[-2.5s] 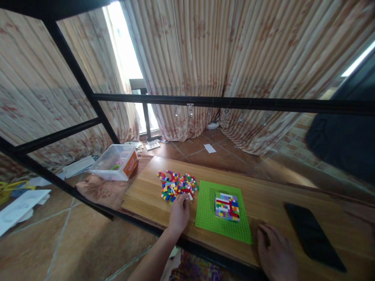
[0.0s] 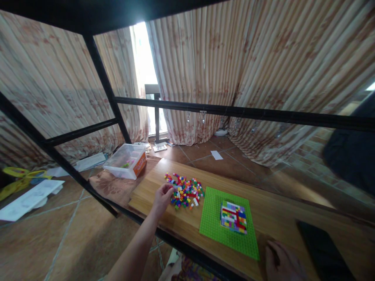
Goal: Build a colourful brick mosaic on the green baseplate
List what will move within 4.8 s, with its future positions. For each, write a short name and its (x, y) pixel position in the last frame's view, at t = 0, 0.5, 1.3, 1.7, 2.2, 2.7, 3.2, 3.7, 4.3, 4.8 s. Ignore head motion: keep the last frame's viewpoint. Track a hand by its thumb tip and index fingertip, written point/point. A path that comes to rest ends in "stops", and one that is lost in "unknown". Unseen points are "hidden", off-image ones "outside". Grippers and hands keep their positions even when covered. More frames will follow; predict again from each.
left hand: (175, 187)/(174, 189) (182, 193)/(181, 194) (188, 199)/(188, 199) (189, 201)/(187, 202) (187, 204)/(189, 208) (189, 202)/(193, 205) (193, 202)/(193, 199) (189, 198)/(193, 202) (164, 184)/(167, 178) (171, 183)/(172, 182)

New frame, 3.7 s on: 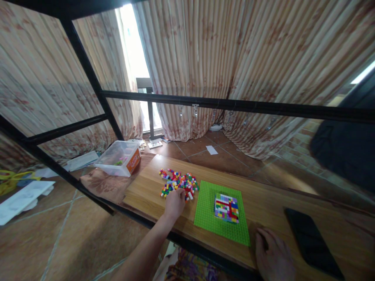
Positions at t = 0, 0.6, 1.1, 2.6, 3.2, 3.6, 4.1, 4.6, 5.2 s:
small pale blue brick: hidden hidden hidden (181, 196) (179, 194) (181, 194) (180, 194) (176, 185) (175, 184)
left hand: (184, 193)/(188, 196) (159, 181)/(161, 175) (166, 179)/(167, 178) (181, 190)/(183, 200) (180, 191)/(182, 189) (186, 196)/(184, 189) (186, 195)/(184, 192) (182, 187)/(183, 186) (178, 183)/(182, 185)

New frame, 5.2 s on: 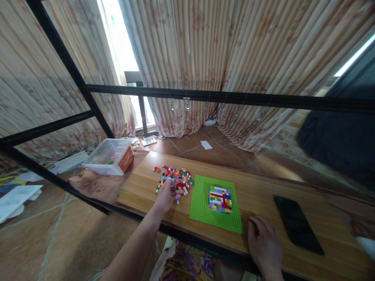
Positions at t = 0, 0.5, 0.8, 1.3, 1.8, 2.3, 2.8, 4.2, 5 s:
small pale blue brick: (169, 180) (173, 179) (175, 179) (177, 179) (199, 196) (207, 203) (214, 203) (217, 204) hidden
left hand: (172, 179)/(176, 180) (173, 178)/(175, 179) (176, 179)/(174, 179) (178, 179)/(176, 179) (202, 198)/(200, 200) (211, 204)/(207, 206) (215, 207)/(214, 208) (216, 205)/(217, 210) (216, 206)/(220, 202)

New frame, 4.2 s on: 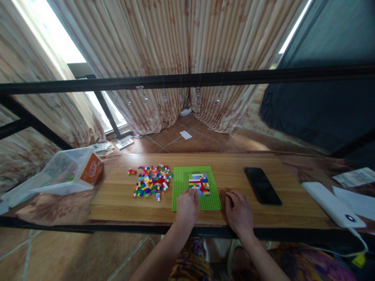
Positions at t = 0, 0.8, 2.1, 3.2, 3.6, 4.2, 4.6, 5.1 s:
left hand: (195, 193)/(198, 197) (195, 194)/(199, 189) (196, 194)/(198, 189) (193, 202)/(199, 190) (189, 204)/(198, 187) (195, 219)/(197, 194) (198, 218)/(198, 191) (199, 213)/(199, 192)

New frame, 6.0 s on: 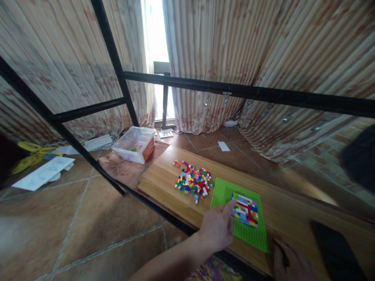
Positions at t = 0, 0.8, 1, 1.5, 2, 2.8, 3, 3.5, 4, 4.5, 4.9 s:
thin white brick: hidden hidden hidden hidden hidden (232, 209) (237, 208) (237, 209) (238, 207) stops
left hand: (228, 220)/(233, 201) (181, 174)/(181, 174) (181, 176)/(180, 177) (180, 183)/(179, 183) (186, 188)/(187, 185) (232, 211)/(235, 214) (237, 212)/(239, 215) (236, 212)/(240, 213) (234, 210)/(238, 210) (236, 209)/(238, 204) (234, 208)/(235, 204)

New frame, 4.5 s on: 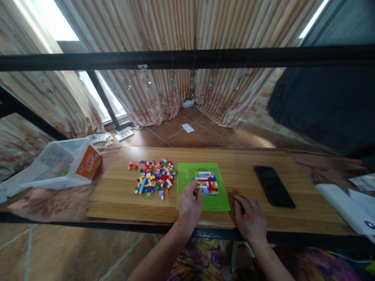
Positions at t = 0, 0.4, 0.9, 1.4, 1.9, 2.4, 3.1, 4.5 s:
left hand: (198, 189)/(200, 184) (197, 188)/(198, 184) (200, 188)/(197, 182) (201, 186)/(197, 181) (181, 189)/(181, 185) (149, 201)/(153, 197) (166, 193)/(169, 193) (202, 192)/(204, 184)

